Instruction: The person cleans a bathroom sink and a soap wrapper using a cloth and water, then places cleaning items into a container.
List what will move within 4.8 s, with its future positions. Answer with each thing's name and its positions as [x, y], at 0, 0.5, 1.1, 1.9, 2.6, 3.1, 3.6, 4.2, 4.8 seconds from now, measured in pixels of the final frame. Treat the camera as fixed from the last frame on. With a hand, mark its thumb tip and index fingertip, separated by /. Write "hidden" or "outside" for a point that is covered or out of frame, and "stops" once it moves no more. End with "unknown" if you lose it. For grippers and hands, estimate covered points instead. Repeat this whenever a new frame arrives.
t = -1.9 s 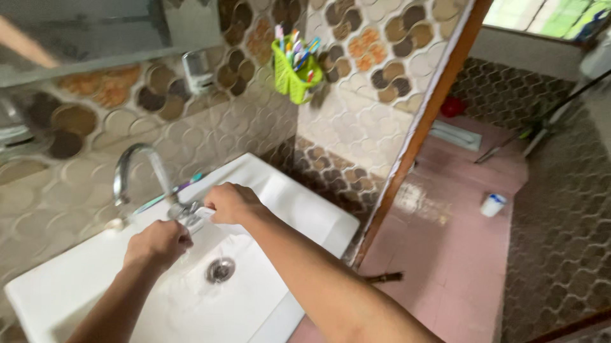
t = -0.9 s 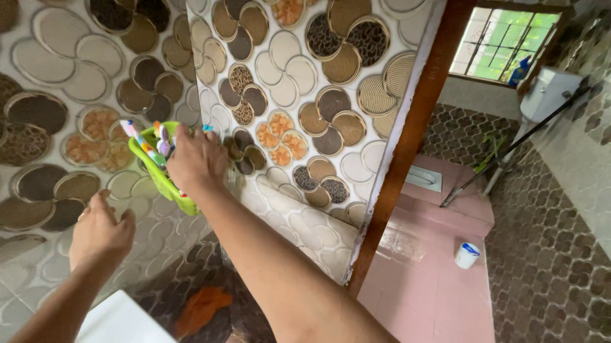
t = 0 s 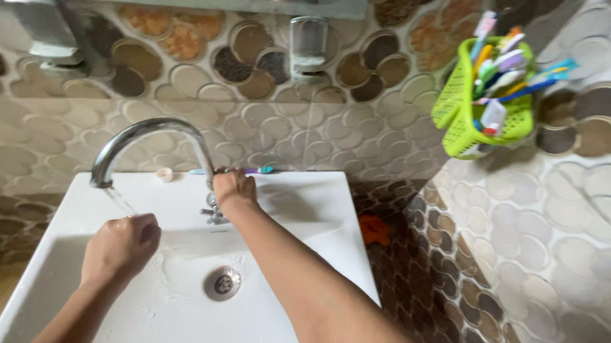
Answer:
purple and teal toothbrush: [241, 171] [252, 183] [497, 11] [524, 127] stops
left hand: [154, 226]/[151, 233] [204, 223]/[202, 222] [441, 63]/[427, 70] [348, 128]/[347, 120] [165, 209]/[176, 199] [175, 206]/[179, 200] [152, 222]/[151, 224] [125, 322]/[129, 306] outside
right hand: [223, 180]/[221, 178] [267, 184]/[264, 182] [472, 7]/outside [324, 106]/[318, 113] [174, 197]/[173, 183] [180, 197]/[180, 178] [155, 217]/[163, 218] [157, 314]/[154, 298] outside

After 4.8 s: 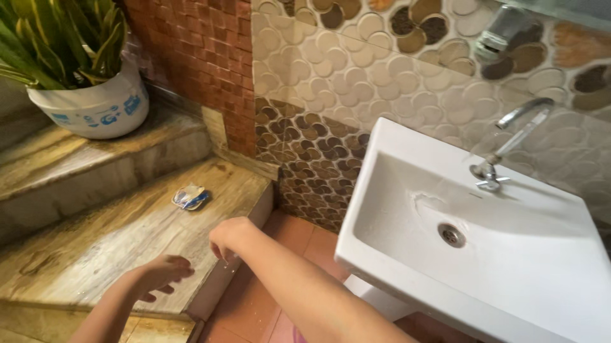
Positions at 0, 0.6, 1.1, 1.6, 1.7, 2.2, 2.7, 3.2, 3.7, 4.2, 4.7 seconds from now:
blue and white soap wrapper: [191, 197] [191, 197] [171, 195] [170, 187] [180, 180] [190, 180] hidden hidden hidden hidden hidden
chrome tap handle: [490, 181] [490, 181] [490, 181] [490, 181] [490, 181] [490, 181] [490, 181] [490, 181] [474, 177] [476, 176] [468, 176]
left hand: [195, 271]/[192, 267] [161, 261]/[154, 259] [175, 201]/[166, 206] [168, 204]/[143, 199] [173, 205]/[148, 190] [238, 143]/[244, 125] [391, 149]/[388, 154] [393, 139]/[387, 135] [431, 153]/[436, 157] [434, 158]/[436, 162] [440, 154]/[442, 158]
right hand: [235, 262]/[224, 259] [190, 223]/[186, 221] [178, 196]/[176, 194] [172, 194]/[164, 183] [167, 196]/[162, 187] [239, 149]/[241, 141] [400, 167]/[400, 160] [404, 150]/[407, 144] [463, 190]/[461, 188] [467, 173]/[476, 170] [469, 175]/[463, 182]

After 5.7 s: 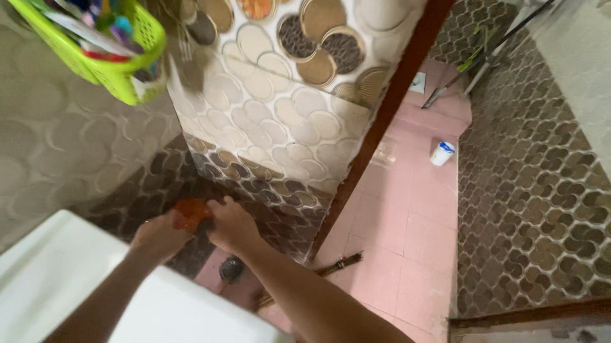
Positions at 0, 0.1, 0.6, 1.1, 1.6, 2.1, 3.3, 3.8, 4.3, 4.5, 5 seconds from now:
orange mesh scrubbing cloth: [191, 213] [191, 213] [219, 211] [213, 208] [66, 260] outside outside outside outside outside outside
left hand: [190, 234]/[185, 223] [191, 235]/[187, 227] [219, 226]/[211, 212] [215, 212]/[208, 186] [66, 280]/[43, 259] outside outside outside outside outside outside
right hand: [214, 232]/[211, 202] [220, 221]/[215, 200] [224, 224]/[227, 196] [231, 209]/[228, 190] [78, 274]/[74, 242] outside outside outside outside outside outside

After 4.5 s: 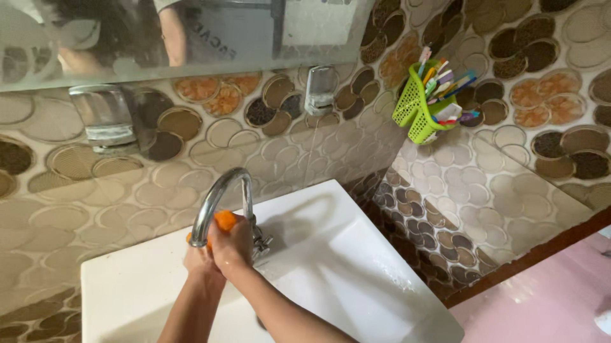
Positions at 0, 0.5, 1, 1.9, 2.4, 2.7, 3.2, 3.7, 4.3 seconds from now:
orange mesh scrubbing cloth: [220, 225] [181, 231] [186, 240] [219, 281] [160, 293] [132, 233] [166, 274] [144, 257] [163, 258]
left hand: [199, 213]/[215, 212] [190, 218]/[173, 217] [169, 226]/[203, 224] [234, 248]/[236, 245] [151, 256]/[134, 265] [87, 220]/[78, 235] [105, 307]/[96, 288] [91, 291]/[79, 279] [91, 273]/[81, 263]
right hand: [207, 224]/[212, 223] [207, 210]/[186, 212] [176, 240]/[186, 225] [220, 238]/[199, 241] [177, 275]/[165, 273] [148, 240]/[146, 224] [122, 314]/[89, 280] [113, 280]/[93, 278] [139, 286]/[137, 262]

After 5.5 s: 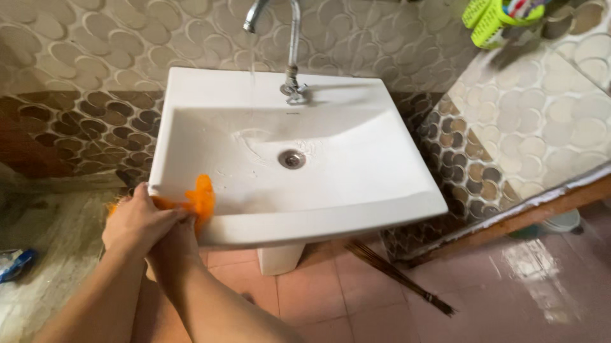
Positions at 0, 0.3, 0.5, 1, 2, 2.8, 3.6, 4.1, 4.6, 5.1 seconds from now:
orange mesh scrubbing cloth: [186, 202] [265, 218] [364, 212] [376, 207] [339, 175] [270, 178] [269, 179] [235, 107] [231, 86] [333, 127]
left hand: [191, 213]/[152, 193] [273, 228]/[237, 208] [362, 224]/[341, 190] [365, 208]/[343, 196] [216, 132]/[221, 133] [216, 101]/[221, 102] [238, 106]/[240, 105] [213, 117]/[198, 124] [186, 96]/[183, 111] [277, 137]/[268, 144]
right hand: [150, 246]/[143, 208] [222, 253]/[227, 220] [304, 237]/[312, 212] [332, 222]/[342, 215] [304, 183]/[312, 156] [272, 110]/[280, 94] [250, 190]/[248, 162] [236, 106]/[244, 109] [231, 88]/[246, 82] [331, 140]/[352, 118]

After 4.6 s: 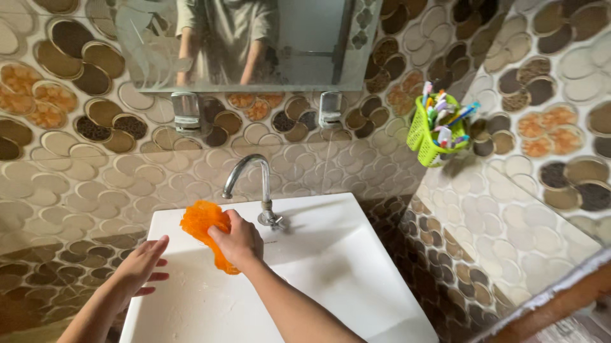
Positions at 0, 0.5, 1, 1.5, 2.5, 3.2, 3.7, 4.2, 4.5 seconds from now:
orange mesh scrubbing cloth: [208, 231] [305, 261] [363, 325] [366, 332] [237, 211] [234, 225] hidden hidden hidden
left hand: [167, 240]/[165, 248] [256, 263]/[249, 265] [356, 340]/[345, 296] outside/[344, 314] [199, 207]/[161, 194] [355, 242]/[353, 237] [556, 308]/[549, 303] outside outside
right hand: [209, 231]/[223, 219] [306, 274]/[323, 247] outside/[365, 310] outside/[372, 321] [250, 240]/[257, 192] [346, 254]/[356, 248] [577, 324]/[579, 325] outside outside

